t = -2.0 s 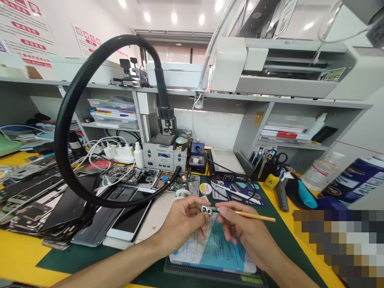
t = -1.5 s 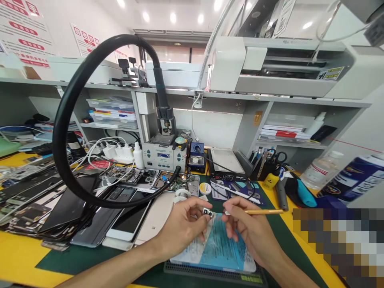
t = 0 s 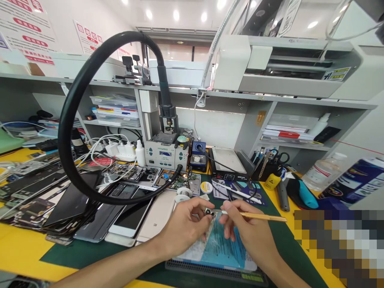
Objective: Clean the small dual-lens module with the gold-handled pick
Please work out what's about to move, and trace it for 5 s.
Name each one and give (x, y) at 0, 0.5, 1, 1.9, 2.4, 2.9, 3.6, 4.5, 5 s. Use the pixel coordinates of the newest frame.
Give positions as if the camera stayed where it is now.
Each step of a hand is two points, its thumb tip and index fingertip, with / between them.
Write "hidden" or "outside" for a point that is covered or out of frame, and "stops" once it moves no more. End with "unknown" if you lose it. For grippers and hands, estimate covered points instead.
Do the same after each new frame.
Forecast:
small dual-lens camera module: (209, 212) (210, 212) (210, 212) (209, 212) (213, 221) (214, 224) (214, 224) (208, 208) (209, 210)
gold-handled pick: (252, 215) (251, 213) (251, 210) (248, 211) (246, 214) (244, 214) (233, 202) (243, 212) (243, 225)
left hand: (216, 216)/(215, 211) (217, 215)/(215, 210) (218, 216)/(214, 209) (212, 213)/(214, 208) (214, 221)/(218, 219) (212, 225)/(220, 222) (212, 226)/(220, 223) (211, 210)/(212, 205) (209, 212)/(212, 206)
right hand: (224, 201)/(223, 218) (226, 200)/(224, 215) (231, 202)/(226, 210) (224, 206)/(226, 218) (223, 214)/(230, 225) (221, 214)/(227, 226) (219, 208)/(219, 216) (224, 210)/(221, 211) (225, 218)/(220, 216)

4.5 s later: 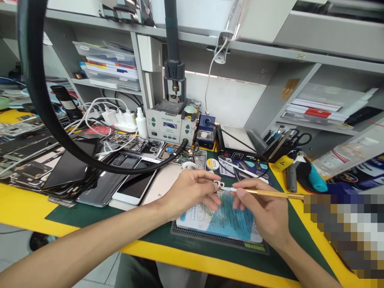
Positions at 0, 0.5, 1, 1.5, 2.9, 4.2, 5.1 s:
gold-handled pick: (261, 192) (261, 205) (264, 204) (261, 204) (264, 201) stops
right hand: (238, 189)/(234, 189) (238, 197)/(234, 194) (240, 196)/(235, 193) (237, 197)/(231, 195) (242, 196)/(235, 194) stops

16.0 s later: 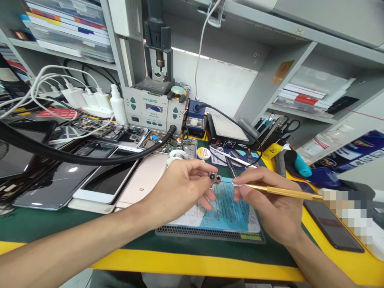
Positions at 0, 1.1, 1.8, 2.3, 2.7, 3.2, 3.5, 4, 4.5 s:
gold-handled pick: (272, 190) (272, 188) (273, 187) (272, 187) (270, 188) (271, 190) (276, 197) (270, 203) (271, 205)
left hand: (214, 182)/(219, 174) (213, 181)/(219, 174) (213, 182)/(219, 175) (214, 182)/(219, 175) (213, 183)/(220, 176) (215, 182)/(220, 175) (216, 180)/(219, 174) (219, 178)/(219, 171) (221, 173)/(216, 169)
right hand: (241, 185)/(236, 187) (241, 183)/(236, 183) (241, 181)/(236, 181) (242, 183)/(237, 182) (238, 183)/(231, 182) stops

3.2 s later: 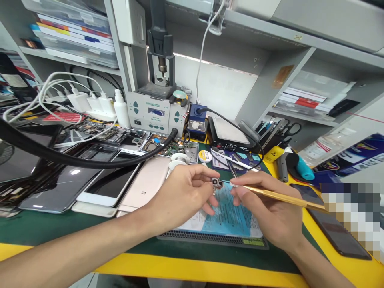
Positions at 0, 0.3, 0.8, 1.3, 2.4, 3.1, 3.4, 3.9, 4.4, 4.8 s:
gold-handled pick: (272, 194) (278, 202) (272, 208) (273, 210) (278, 198) (279, 199) (277, 201) (275, 203) (276, 204) (272, 205)
left hand: (217, 186)/(222, 179) (218, 184)/(221, 178) (221, 182)/(220, 175) (222, 177)/(218, 173) (222, 177)/(218, 172) (218, 177)/(218, 174) (215, 178)/(219, 173) (211, 184)/(225, 173) (210, 186)/(227, 175) (209, 194)/(228, 179)
right hand: (239, 188)/(233, 186) (238, 190)/(232, 184) (237, 190)/(231, 184) (237, 191)/(231, 185) (238, 183)/(231, 189) (238, 184)/(233, 191) (235, 189)/(231, 193) (235, 191)/(231, 195) (235, 194)/(231, 196) (233, 197)/(232, 200)

